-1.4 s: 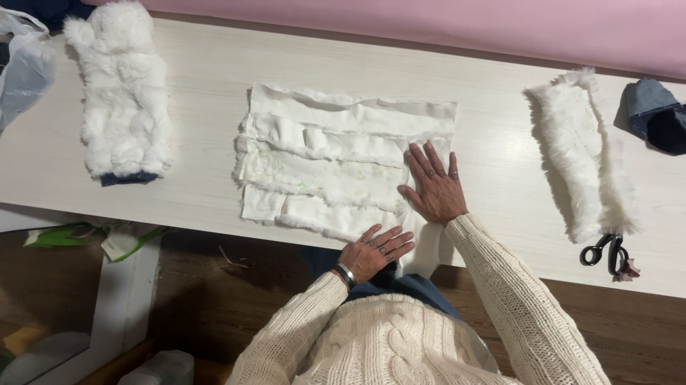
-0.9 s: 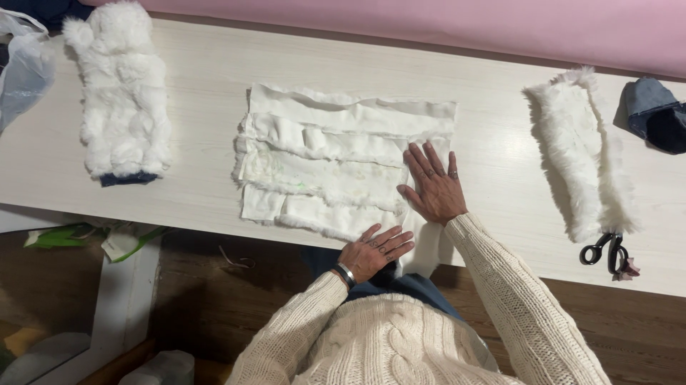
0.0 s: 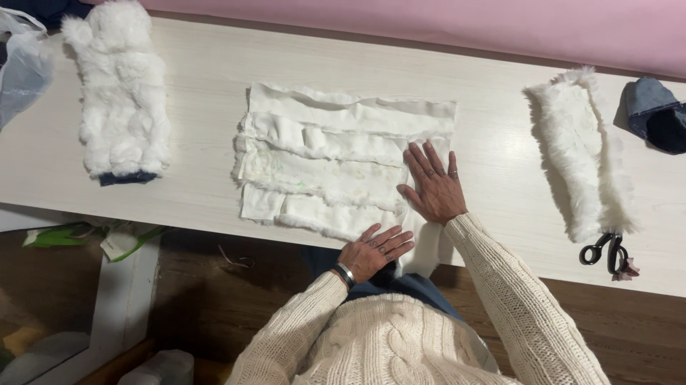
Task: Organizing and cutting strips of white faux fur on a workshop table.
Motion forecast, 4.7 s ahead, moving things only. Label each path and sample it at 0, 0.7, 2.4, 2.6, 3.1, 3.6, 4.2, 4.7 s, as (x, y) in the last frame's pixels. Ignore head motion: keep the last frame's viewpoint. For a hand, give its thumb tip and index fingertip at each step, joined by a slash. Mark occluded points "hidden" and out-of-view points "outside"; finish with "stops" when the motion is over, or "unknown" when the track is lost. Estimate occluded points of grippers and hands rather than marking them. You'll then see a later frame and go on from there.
blue denim scrap: (657, 113) (657, 113) (657, 113) (657, 113) (672, 117) (606, 168) (537, 172) (537, 172)
right hand: (399, 186)/(406, 152) (398, 186)/(405, 152) (400, 187)/(406, 152) (428, 181)/(436, 146) (641, 144)/(667, 122) (630, 171)/(647, 160) (457, 239)/(481, 233) (475, 301)/(495, 300)

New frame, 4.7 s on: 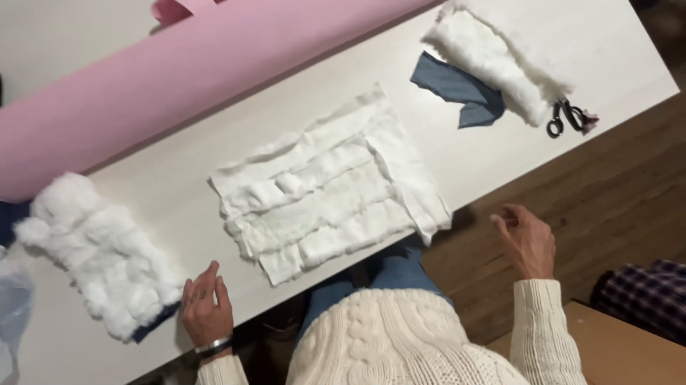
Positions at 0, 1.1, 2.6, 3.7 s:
white faux fur panel of joined strips: (327, 188) (327, 188) (347, 207) (637, 264)
left hand: (219, 284)/(216, 269) (291, 326)/(276, 316) (274, 205)/(273, 190) (540, 162)/(549, 141)
right hand: (494, 221)/(509, 211) (395, 149)/(390, 132) (356, 163)/(371, 155) outside

